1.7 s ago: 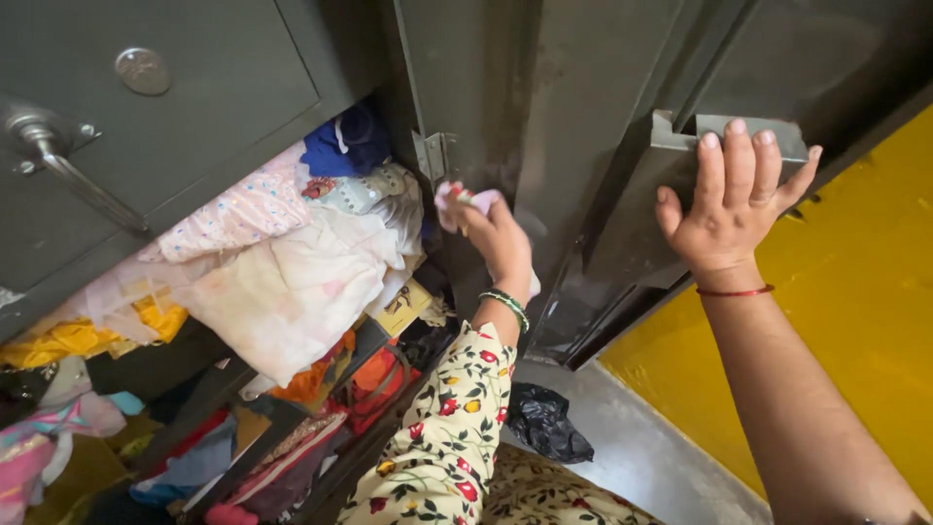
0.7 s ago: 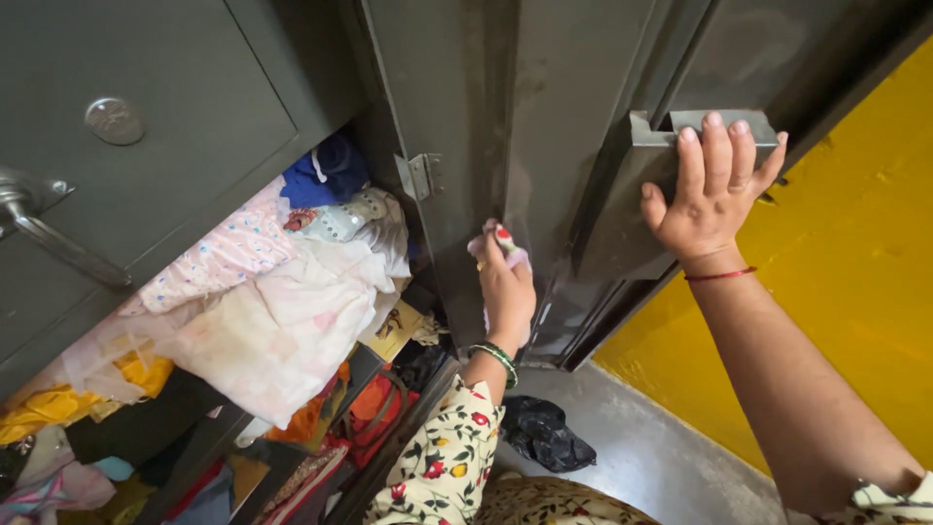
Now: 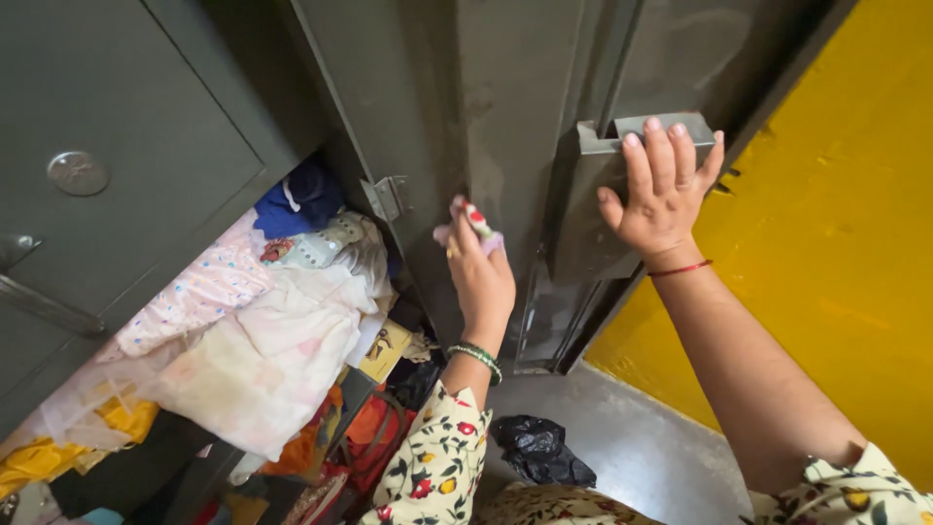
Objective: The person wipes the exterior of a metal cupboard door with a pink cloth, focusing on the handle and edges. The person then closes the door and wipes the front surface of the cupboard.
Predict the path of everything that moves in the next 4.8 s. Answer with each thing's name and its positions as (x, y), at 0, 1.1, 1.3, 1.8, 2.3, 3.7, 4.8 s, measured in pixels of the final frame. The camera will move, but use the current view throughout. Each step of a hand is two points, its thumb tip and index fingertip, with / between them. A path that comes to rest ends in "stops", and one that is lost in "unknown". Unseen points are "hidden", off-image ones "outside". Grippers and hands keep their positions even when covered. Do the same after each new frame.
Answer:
pink cloth: (469, 233) (611, 144) (660, 141) (658, 132) (640, 192) (695, 234) (682, 186)
left hand: (495, 240)/(460, 200) (611, 216)/(621, 153) (661, 180)/(676, 126) (672, 148)/(652, 114) (649, 138)/(654, 102) (663, 186)/(659, 142) (683, 223)/(660, 135)
right hand: (601, 185)/(630, 139) (618, 186)/(674, 138) (650, 195)/(678, 153) (668, 204)/(722, 147) (653, 236)/(640, 200) (675, 248)/(685, 211) (651, 209)/(662, 182)

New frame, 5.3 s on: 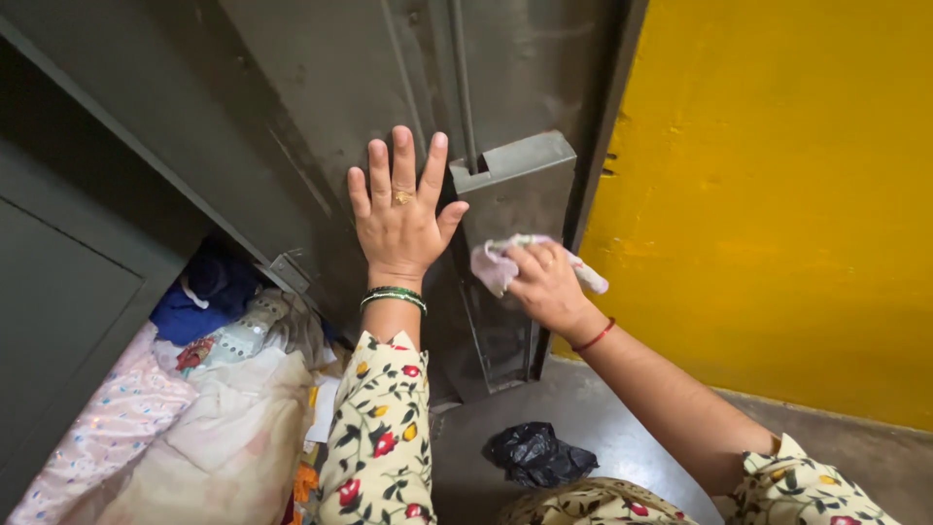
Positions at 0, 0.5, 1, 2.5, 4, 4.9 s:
pink cloth: (513, 261) (523, 292) (454, 272) (587, 238) (553, 266) (473, 319)
left hand: (468, 192)/(440, 132) (479, 200)/(445, 141) (475, 202)/(442, 144) (494, 205)/(436, 148) stops
right hand: (515, 287)/(502, 273) (492, 310)/(471, 294) (441, 292)/(433, 267) (541, 259)/(560, 226) (561, 263)/(561, 238) (496, 307)/(498, 285)

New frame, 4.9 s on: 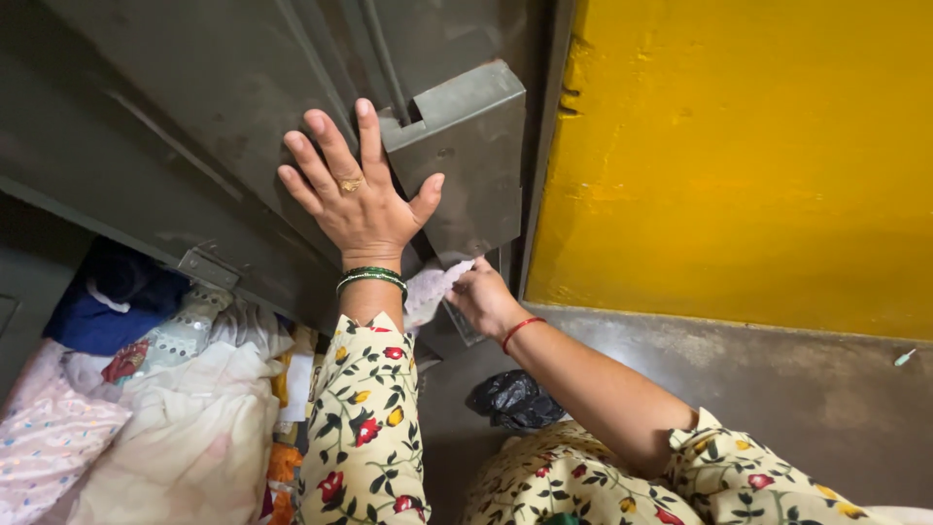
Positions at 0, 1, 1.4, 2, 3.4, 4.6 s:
pink cloth: (433, 290) (516, 239) (506, 258) (459, 312) (508, 249) (383, 303)
left hand: (439, 166)/(361, 105) (432, 169)/(359, 104) (434, 168)/(361, 104) (436, 168)/(360, 106) (424, 173)/(347, 111) (331, 310)/(331, 298)
right hand: (456, 273)/(455, 250) (535, 235)/(537, 218) (517, 235)/(524, 235) (474, 291)/(474, 285) (474, 288)/(463, 274) (445, 226)/(420, 207)

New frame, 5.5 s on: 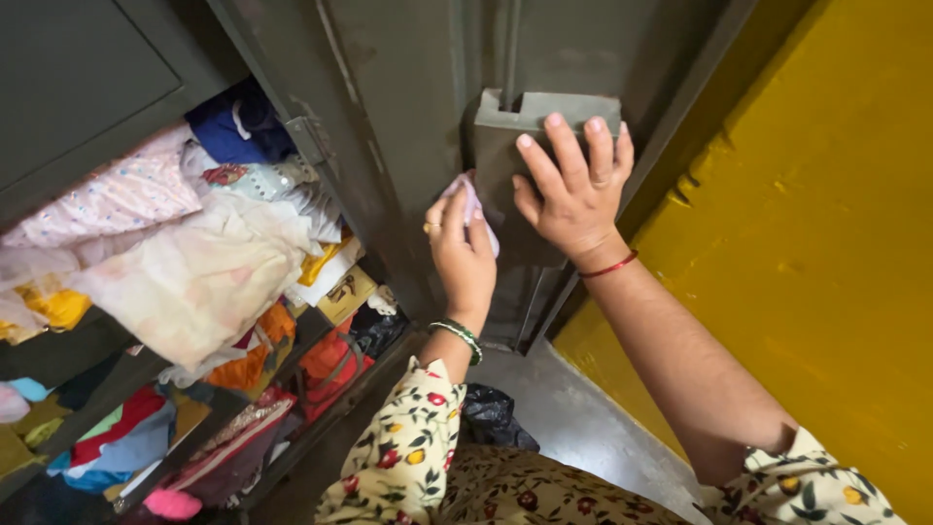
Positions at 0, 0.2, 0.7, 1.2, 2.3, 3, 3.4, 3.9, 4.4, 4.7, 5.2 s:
pink cloth: (472, 209) (468, 224) (409, 183) (367, 211) (367, 244) (392, 237) (427, 280) (465, 289) (421, 199) (433, 261) (411, 168)
left hand: (473, 210)/(464, 179) (481, 244)/(473, 211) (460, 209)/(422, 177) (391, 229)/(350, 202) (373, 244)/(354, 239) (412, 242)/(383, 229) (410, 263)/(398, 257) (443, 279)/(433, 277) (469, 219)/(447, 188) (465, 281)/(469, 253) (445, 180)/(455, 156)
right hand: (520, 174)/(524, 140) (522, 175)/(526, 142) (527, 175)/(530, 139) (532, 181)/(534, 140) (541, 191)/(536, 150) (540, 196)/(536, 155) (537, 196)/(530, 154) (531, 195)/(531, 153) (521, 185)/(516, 149) stops

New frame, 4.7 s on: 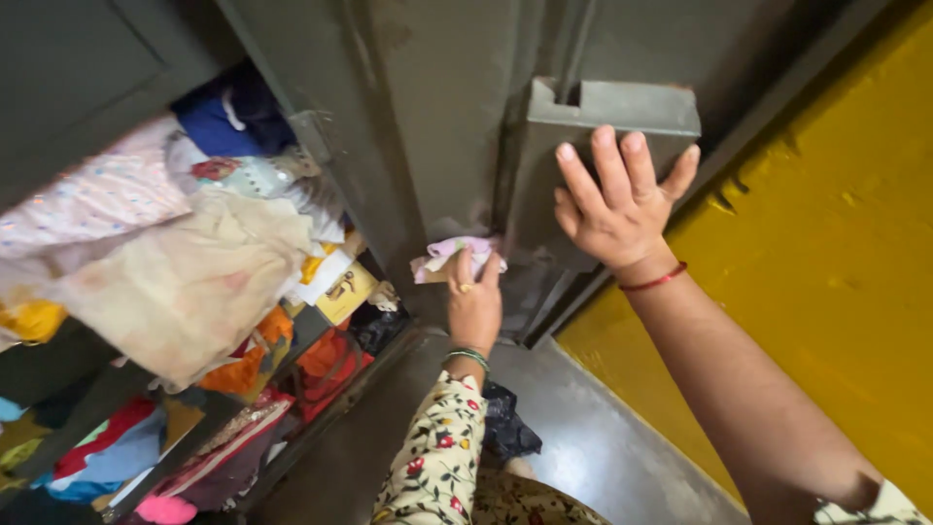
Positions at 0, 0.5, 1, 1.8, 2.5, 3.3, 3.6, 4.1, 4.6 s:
pink cloth: (456, 258) (446, 161) (446, 270) (472, 264) (569, 280) (594, 288) (545, 323) (482, 174) (470, 164)
left hand: (489, 281)/(495, 252) (482, 176)/(496, 151) (442, 274)/(427, 246) (476, 271)/(447, 254) (567, 289)/(569, 269) (595, 288)/(599, 268) (536, 315)/(536, 299) (502, 207)/(499, 156) (477, 212)/(473, 162)

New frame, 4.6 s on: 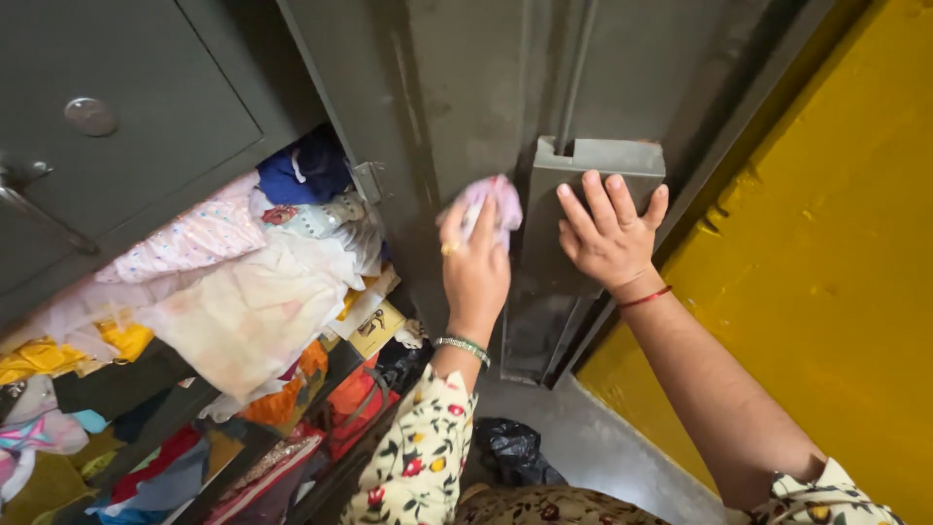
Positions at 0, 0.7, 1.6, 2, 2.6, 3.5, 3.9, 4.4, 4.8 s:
pink cloth: (488, 207) (454, 134) (515, 78) (505, 78) (487, 147) (480, 154) (474, 216) (416, 96) (443, 230)
left hand: (495, 246)/(491, 205) (486, 185)/(477, 138) (561, 108)/(577, 79) (548, 116)/(563, 90) (528, 182)/(549, 160) (501, 189)/(498, 156) (525, 260)/(518, 223) (502, 146)/(455, 81) (485, 268)/(472, 221)
right hand: (564, 218)/(560, 189) (558, 205)/(568, 165) (559, 202)/(580, 162) stops

